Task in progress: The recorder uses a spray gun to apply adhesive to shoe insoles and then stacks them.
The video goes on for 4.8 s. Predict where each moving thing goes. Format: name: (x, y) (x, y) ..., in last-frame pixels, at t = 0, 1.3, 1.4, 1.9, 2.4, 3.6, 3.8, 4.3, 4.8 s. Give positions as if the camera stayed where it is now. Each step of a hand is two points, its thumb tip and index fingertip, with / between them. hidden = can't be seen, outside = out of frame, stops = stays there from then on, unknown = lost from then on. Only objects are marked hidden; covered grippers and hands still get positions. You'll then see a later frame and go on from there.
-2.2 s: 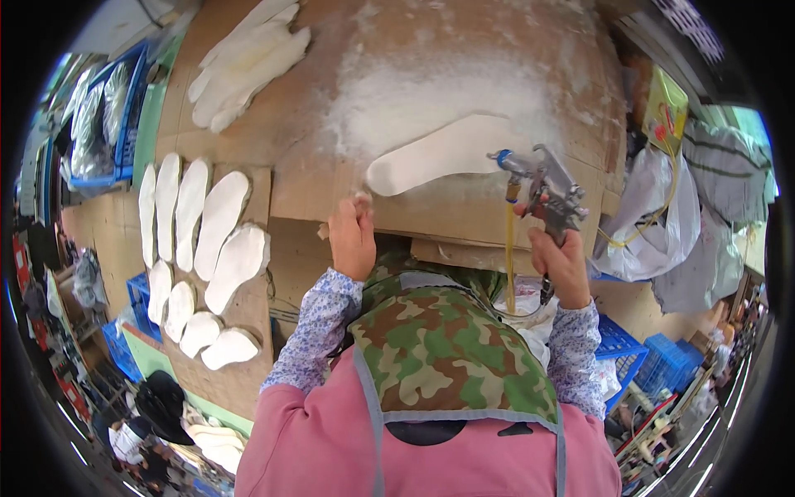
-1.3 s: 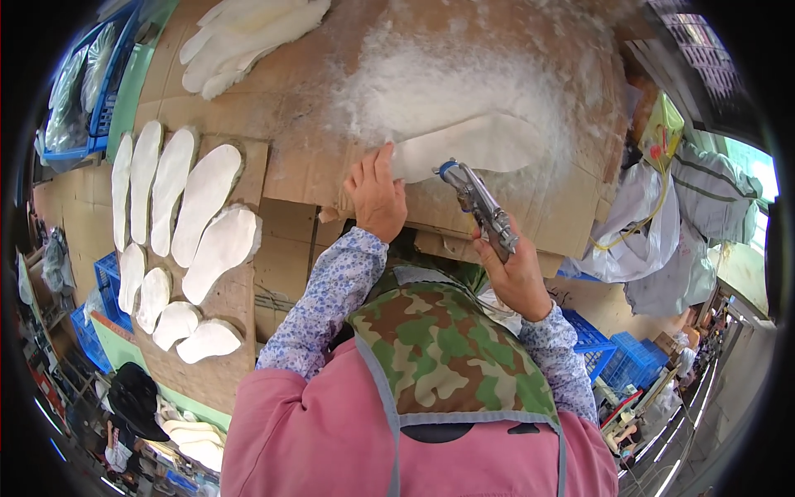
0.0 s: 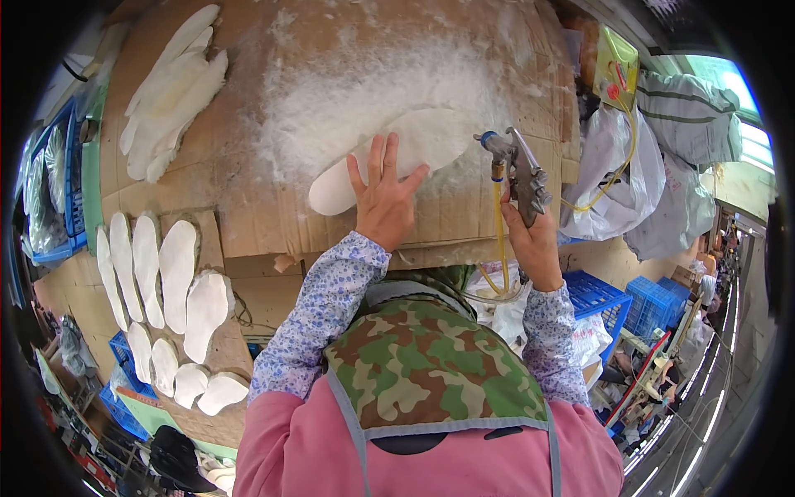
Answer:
metal spray gun with blue nozzle: (522, 171) (395, 224) (386, 230) (453, 188) (566, 164) hidden hidden hidden hidden
white fleece-backed insole: (395, 152) (395, 152) (395, 152) (388, 155) (394, 150) (254, 355) (254, 330) (252, 319) (252, 319)
left hand: (397, 191)/(423, 170) (328, 223)/(311, 198) (328, 222)/(311, 197) (325, 210)/(309, 187) (320, 201)/(314, 189) (231, 414)/(219, 405) (225, 384)/(213, 376) (216, 369)/(205, 362) (211, 369)/(205, 362)
right hand: (505, 207)/(508, 195) (410, 259)/(405, 235) (403, 263)/(397, 239) (450, 229)/(451, 213) (565, 178)/(549, 169) (277, 301)/(268, 295) (280, 287)/(271, 280) (280, 282)/(273, 276) (280, 264)/(275, 266)

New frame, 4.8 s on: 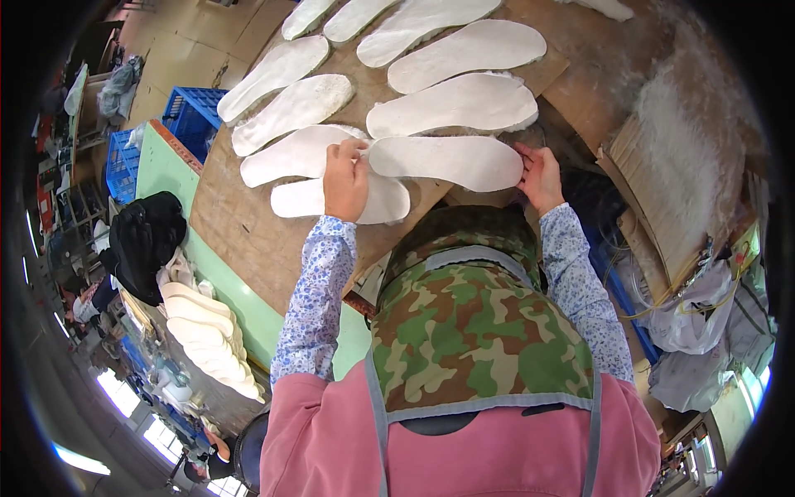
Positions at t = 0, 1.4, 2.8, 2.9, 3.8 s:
left hand: (362, 160)/(365, 147) (347, 104)/(350, 93) (283, 220)/(274, 212) (298, 228)/(288, 221) (295, 207)/(275, 210)
right hand: (535, 147)/(514, 145) (536, 117)/(532, 114) (545, 143)/(543, 136) (538, 155)/(535, 149) (529, 163)/(519, 156)

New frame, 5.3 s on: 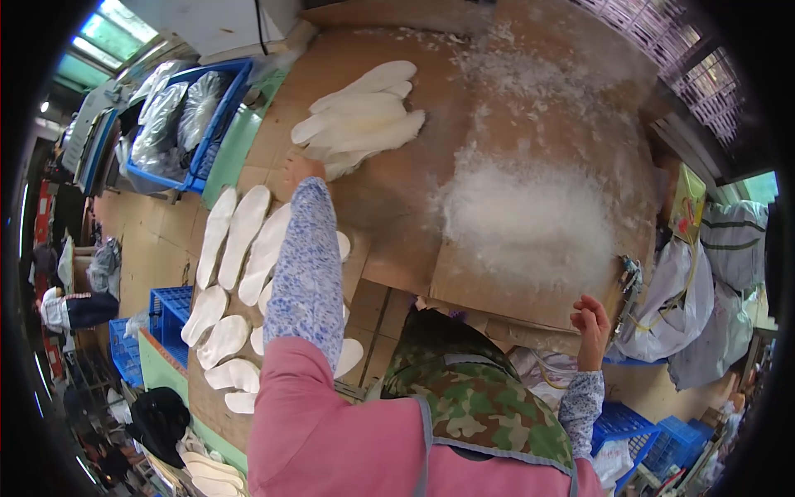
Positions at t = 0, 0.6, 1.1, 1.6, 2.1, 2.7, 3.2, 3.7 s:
metal spray gun with blue nozzle: (630, 283) (630, 283) (630, 283) (626, 278) (652, 317) (590, 316) (607, 322) (613, 326)
white fleece-backed insole: (360, 130) (435, 148) (537, 253) (542, 270) stops
left hand: (306, 162)/(292, 153) (488, 137)/(502, 110) (483, 243)/(484, 219) (532, 286)/(550, 274) (546, 298)/(571, 292) (524, 293)/(550, 289) stops
right hand: (584, 310)/(582, 299) (493, 182)/(503, 133) (591, 268)/(587, 261) (612, 303)/(623, 298) (631, 345)/(628, 343) (575, 345)/(577, 334) (588, 346)/(592, 339) (592, 347)/(597, 342)

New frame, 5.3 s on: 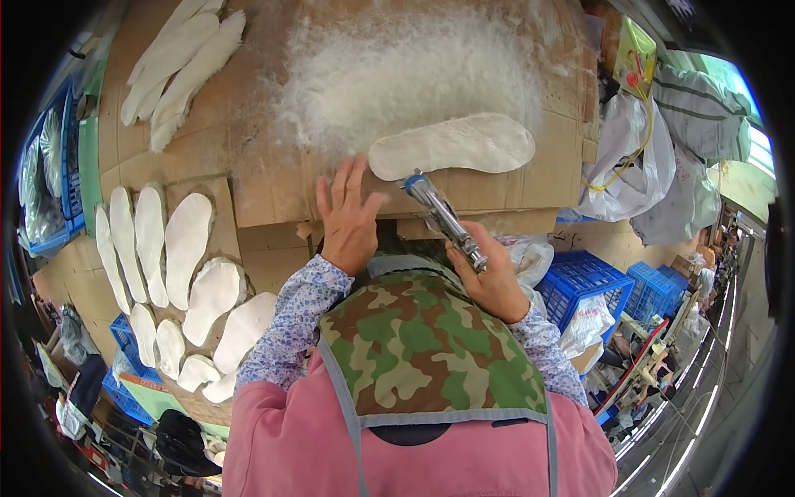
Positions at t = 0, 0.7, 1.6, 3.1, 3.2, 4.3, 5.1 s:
metal spray gun with blue nozzle: (445, 219) (514, 214) (563, 101) hidden hidden (571, 111) (571, 111)
white fleece-backed insole: (452, 145) (452, 145) (474, 162) (180, 394) (180, 384) (177, 397) (177, 397)
white fleece-backed insole: (196, 80) (196, 80) (196, 80) (196, 80) (196, 80) (196, 80) (244, 99)
left hand: (361, 214)/(385, 194) (364, 175)/(348, 146) (407, 197)/(399, 151) (199, 416)/(192, 415) (201, 406)/(197, 411) (141, 306)/(148, 306) (227, 65)/(235, 66)
right hand: (454, 256)/(455, 228) (506, 246)/(513, 228) (572, 117)/(561, 124) (156, 366)/(157, 365) (157, 359)/(158, 356) (335, 159)/(324, 161) (293, 115)/(284, 25)

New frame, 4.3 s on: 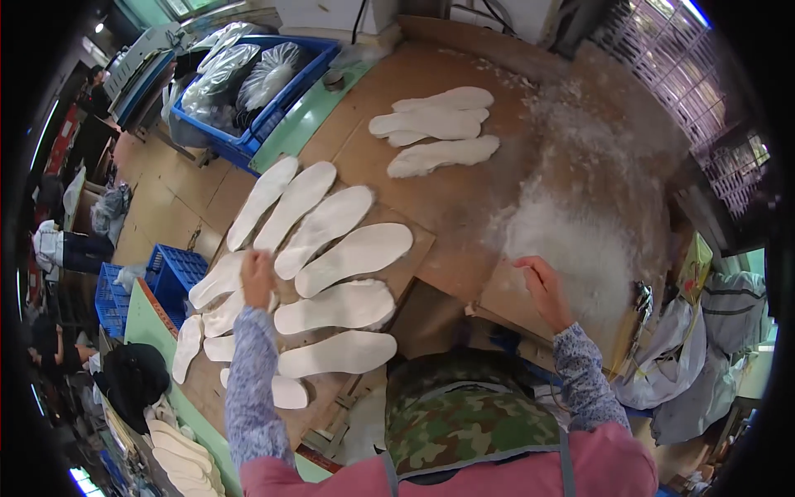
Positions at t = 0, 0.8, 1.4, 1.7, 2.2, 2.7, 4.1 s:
metal spray gun with blue nozzle: (642, 304) (642, 304) (642, 304) (642, 304) (642, 304) (635, 303) (640, 361)
white fleece-backed insole: (443, 155) (496, 199) (564, 281) (569, 285) stops
left hand: (260, 256)/(264, 263) (504, 172)/(498, 175) (526, 263)/(528, 254) (521, 279)/(538, 255) (509, 312)/(526, 300) (566, 312)/(582, 306) (577, 332)/(594, 327)
right hand: (526, 271)/(517, 268) (553, 229)/(568, 183) (586, 304)/(590, 284) (594, 301)/(603, 286) (591, 335)/(599, 326) (629, 330)/(636, 326) (620, 378)/(621, 369)

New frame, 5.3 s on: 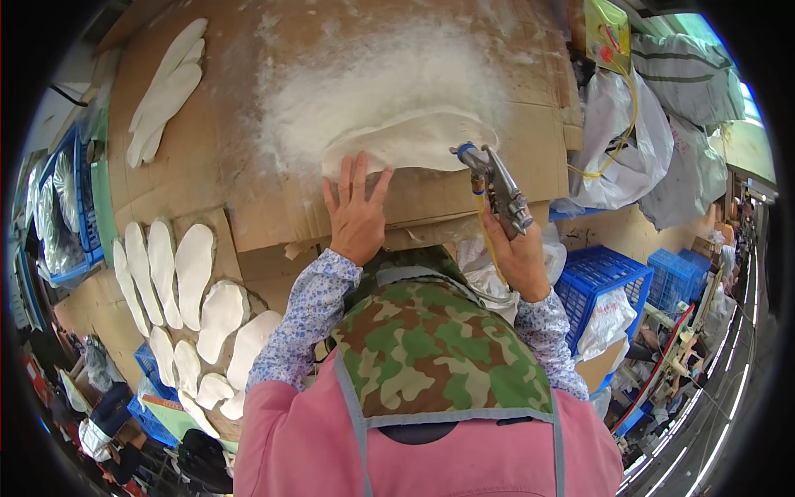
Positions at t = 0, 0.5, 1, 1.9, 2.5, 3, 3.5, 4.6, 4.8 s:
metal spray gun with blue nozzle: (498, 188) (404, 213) (381, 214) (473, 197) (535, 191) (496, 206) (577, 169) hidden hidden
white fleece-backed insole: (410, 140) (410, 140) (410, 140) (410, 140) (410, 140) (410, 140) (412, 143) (291, 316) (275, 382)
left hand: (370, 208)/(389, 170) (354, 220)/(358, 182) (353, 220)/(354, 189) (350, 222)/(351, 188) (337, 220)/(341, 196) (314, 176)/(301, 150) (312, 170)/(311, 153) (262, 430)/(240, 401) (277, 450)/(261, 435)
right hand: (487, 218)/(494, 204) (424, 241)/(428, 216) (408, 243)/(410, 216) (470, 227)/(477, 209) (513, 220)/(519, 211) (483, 243)/(491, 220) (554, 189)/(547, 176) (343, 171)/(309, 210) (252, 274)/(255, 297)

